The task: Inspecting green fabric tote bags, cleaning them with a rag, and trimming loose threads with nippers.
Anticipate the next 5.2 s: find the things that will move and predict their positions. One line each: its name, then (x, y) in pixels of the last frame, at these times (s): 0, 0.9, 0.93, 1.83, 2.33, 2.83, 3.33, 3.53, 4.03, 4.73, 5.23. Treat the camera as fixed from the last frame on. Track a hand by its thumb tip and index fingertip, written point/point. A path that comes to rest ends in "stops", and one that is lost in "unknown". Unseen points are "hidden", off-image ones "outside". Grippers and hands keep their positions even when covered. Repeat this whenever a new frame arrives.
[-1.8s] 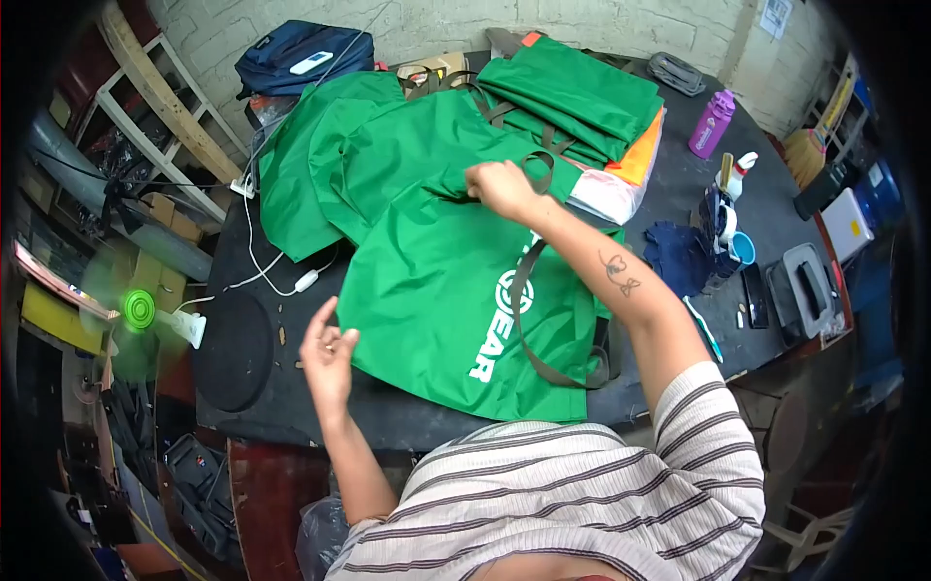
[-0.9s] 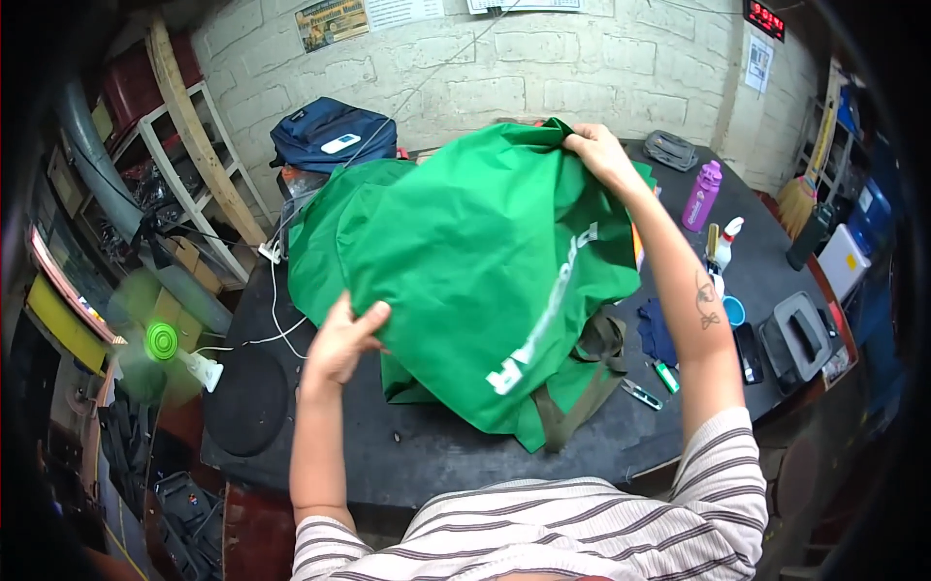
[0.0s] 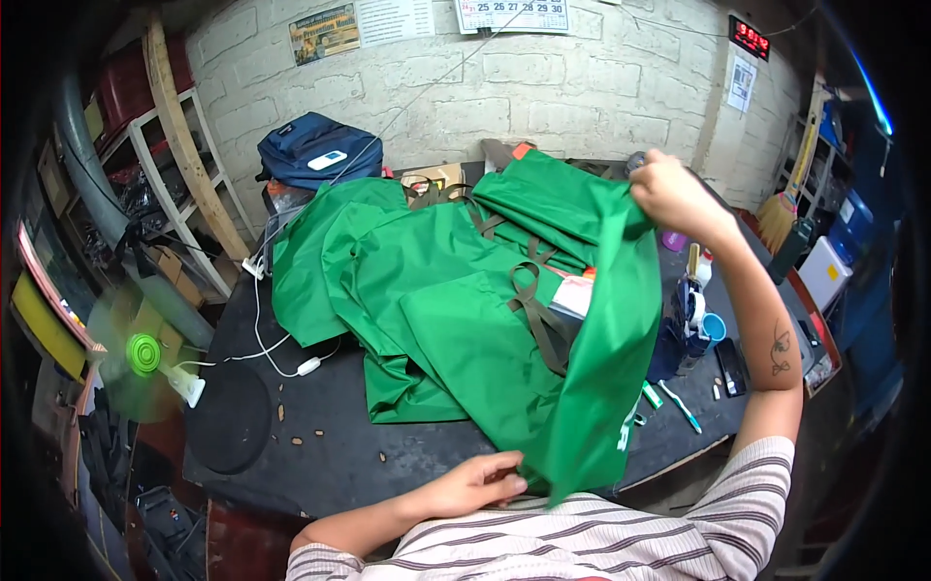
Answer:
green tote bag with white logo: (604, 349) (588, 292) (589, 293) (617, 272) (525, 204) (488, 165) (492, 330) (491, 338) (499, 343) (501, 355) (501, 354)
left hand: (521, 479)/(522, 473) (454, 259)/(460, 272) (458, 262)/(464, 274) (481, 248)/(480, 250) (366, 151)/(384, 132) (312, 51)/(317, 28) (374, 397)/(363, 354) (386, 412)/(368, 362) (384, 404)/(377, 388) (378, 413)/(384, 395) (378, 399)/(379, 404)
right hand: (641, 189)/(644, 191) (663, 126)/(659, 126) (661, 125)/(655, 125) (701, 128)/(697, 126) (658, 135)/(647, 133) (645, 38)/(644, 40) (623, 377)/(633, 325) (602, 403)/(611, 355) (616, 394)/(623, 376) (628, 376)/(627, 356) (633, 375)/(626, 379)

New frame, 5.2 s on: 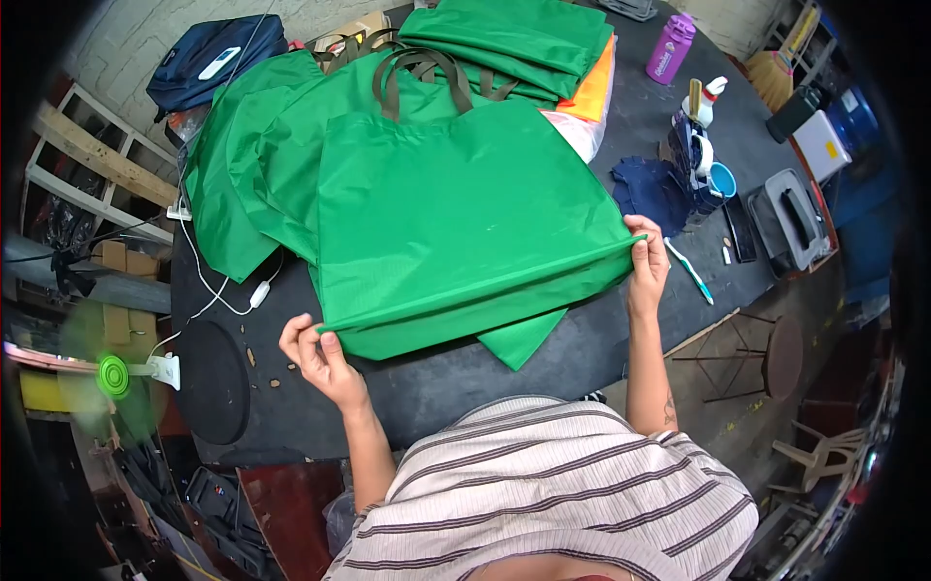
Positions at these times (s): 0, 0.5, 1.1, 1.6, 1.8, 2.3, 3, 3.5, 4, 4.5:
green tote bag with white logo: (463, 229) (468, 235) (465, 235) (471, 247) (478, 251) (455, 262) (474, 265) (486, 258) (469, 252) (469, 252)
navy blue rag: (650, 192) (650, 192) (650, 192) (650, 192) (650, 192) (650, 192) (650, 192) (650, 192) (657, 185) (536, 229)
left hand: (326, 328)/(330, 330) (345, 326)/(345, 327) (372, 312)/(370, 320) (356, 319)/(347, 325) (350, 338)/(342, 312) (385, 362)/(357, 335) (377, 340)/(376, 357) (550, 375)/(565, 332) stops
right hand: (637, 238)/(628, 241) (629, 244)/(622, 249) (620, 245)/(618, 251) (614, 255)/(616, 263) (627, 256)/(626, 263) (632, 252)/(632, 260) (612, 280)/(619, 288) (623, 283)/(623, 291) (645, 181)/(642, 170) (524, 257)/(513, 246)

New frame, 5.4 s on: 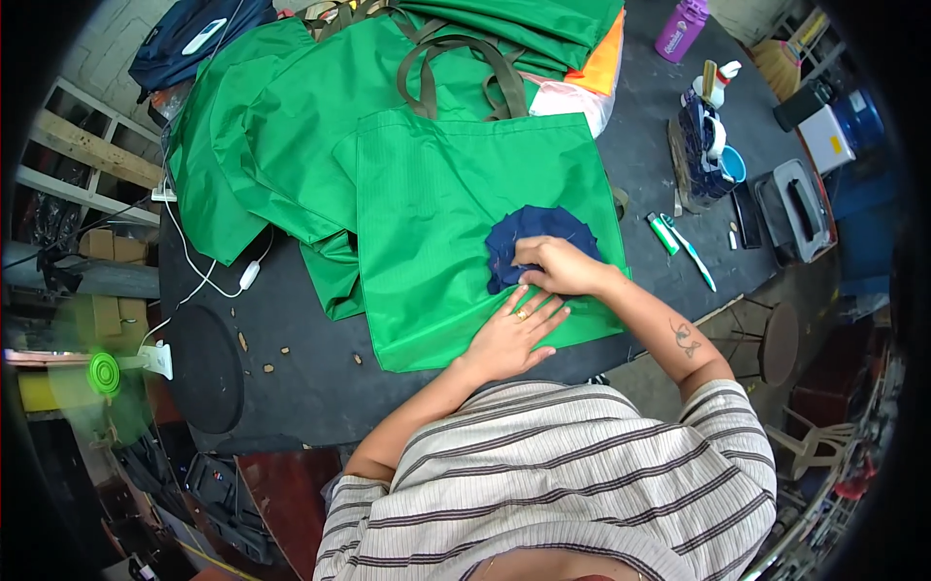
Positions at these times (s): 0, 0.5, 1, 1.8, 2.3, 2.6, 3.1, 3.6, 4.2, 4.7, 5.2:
green tote bag with white logo: (473, 240) (473, 240) (473, 240) (473, 240) (460, 218) (464, 215) (465, 216) (474, 218) (484, 220) (484, 220) (505, 244)
navy blue rag: (538, 244) (528, 268) (522, 187) (649, 174) stops
left hand: (554, 352)/(568, 309) (549, 352)/(556, 309) (555, 348)/(568, 304) (547, 334)/(566, 298) (550, 331)/(569, 297) (551, 330)/(569, 295) (550, 330)/(566, 292) (545, 324)/(561, 287) (527, 297)/(533, 253) (471, 300)/(464, 272) (381, 343)/(376, 337)
right hand: (528, 281)/(519, 268) (525, 303)/(498, 278) (503, 201)/(501, 167) (502, 132)/(499, 117) (486, 138)/(494, 122) (492, 141)/(503, 123) (497, 155)/(512, 147) (500, 151)/(499, 143) (532, 170)/(543, 133) (570, 262)/(575, 236) (636, 286)/(646, 274)

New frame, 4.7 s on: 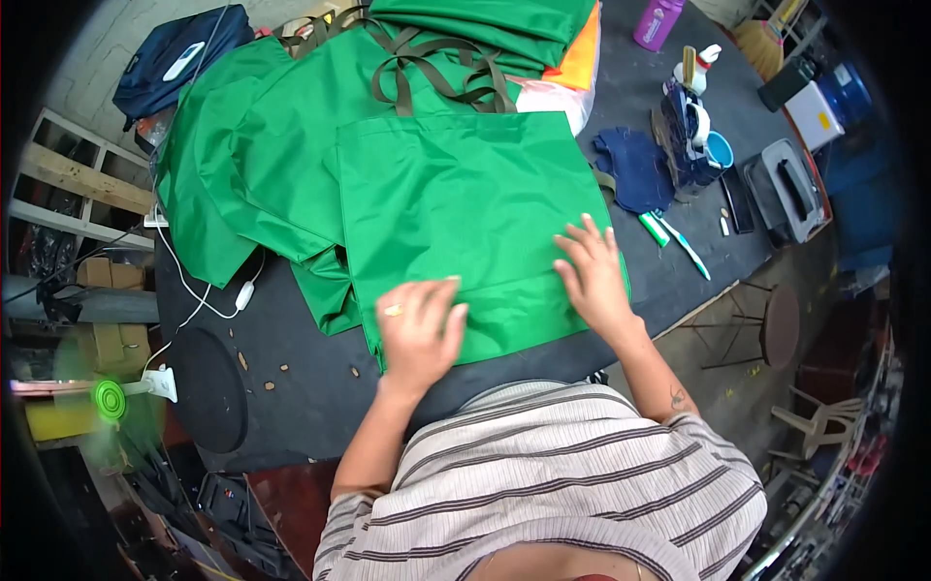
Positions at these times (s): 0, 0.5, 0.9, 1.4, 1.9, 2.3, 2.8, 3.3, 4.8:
green tote bag with white logo: (473, 232) (492, 253) (487, 268) (480, 265) (480, 260) (480, 260) (480, 260) (479, 270) (508, 262)
green lighter: (653, 229) (653, 229) (653, 229) (653, 229) (653, 229) (653, 229) (643, 238) (516, 200) (421, 228)
left hand: (461, 310)/(452, 283) (377, 357)/(372, 351) (392, 351)/(387, 368) (383, 353)/(372, 357) (490, 346)/(478, 307) (467, 336)/(442, 297) (343, 181)/(327, 167) (326, 164)/(340, 161) (331, 179)/(401, 162)
right hand: (558, 265)/(561, 238) (627, 283)/(636, 271) (631, 274)/(638, 268) (619, 276)/(627, 274) unknown

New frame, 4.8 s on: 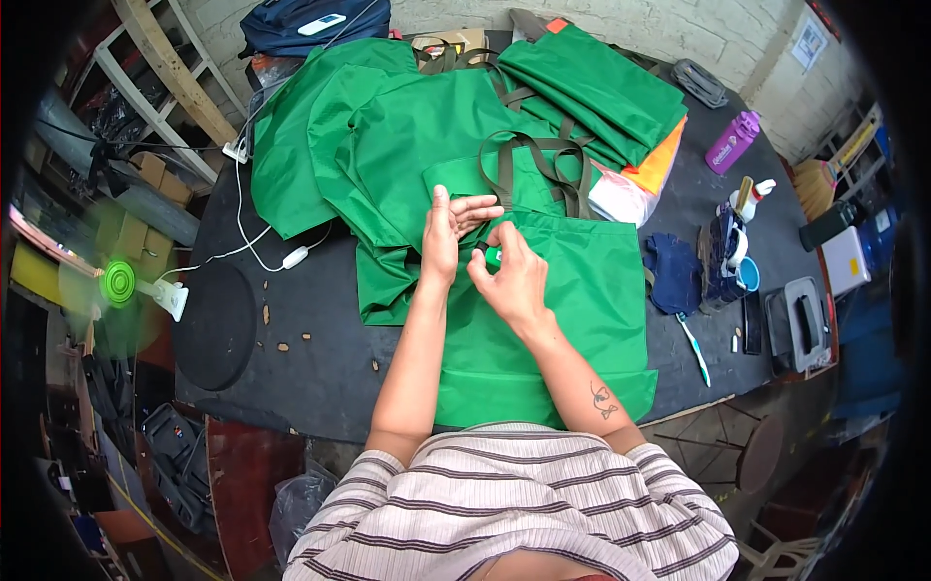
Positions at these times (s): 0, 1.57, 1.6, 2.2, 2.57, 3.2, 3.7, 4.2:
green lighter: (493, 257) (496, 283) stops
left hand: (433, 186)/(491, 197) (466, 239)/(506, 246) (465, 239)/(506, 246) (468, 232)/(501, 241) (463, 230)/(499, 240) stops
right hand: (477, 256)/(497, 243) (485, 284)/(499, 267) (485, 284)/(499, 267) (477, 283)/(497, 269) stops

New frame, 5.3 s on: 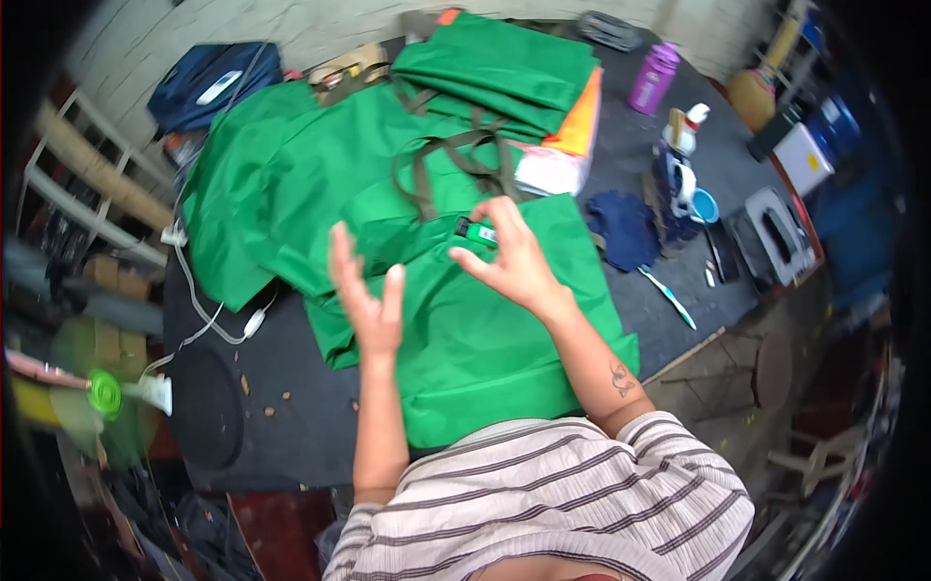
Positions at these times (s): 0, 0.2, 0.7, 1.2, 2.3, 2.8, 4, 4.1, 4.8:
green tote bag with white logo: (487, 327) (487, 327) (487, 327) (487, 327) (552, 312) outside (486, 76) stops
green lighter: (479, 232) (629, 264) (653, 310) stops
green tote bag: (380, 212) (380, 212) (380, 212) (380, 212) (380, 212) (380, 212) (452, 278) (442, 273) (394, 232)
metal thread nippers: hidden hidden hidden hidden hidden (577, 266) (577, 266) (577, 266) (505, 245)
left hand: (395, 267)/(339, 230) (424, 306)/(420, 273) (397, 336)/(392, 308) (443, 345)/(442, 325) (205, 345)/(219, 306) unknown
right hand: (461, 249)/(480, 221) (618, 263)/(633, 249) (638, 347)/(643, 331) (593, 340)/(603, 341) (736, 260)/(712, 246) outside (504, 394)/(474, 343) (508, 387)/(492, 332) (501, 277)/(497, 261)

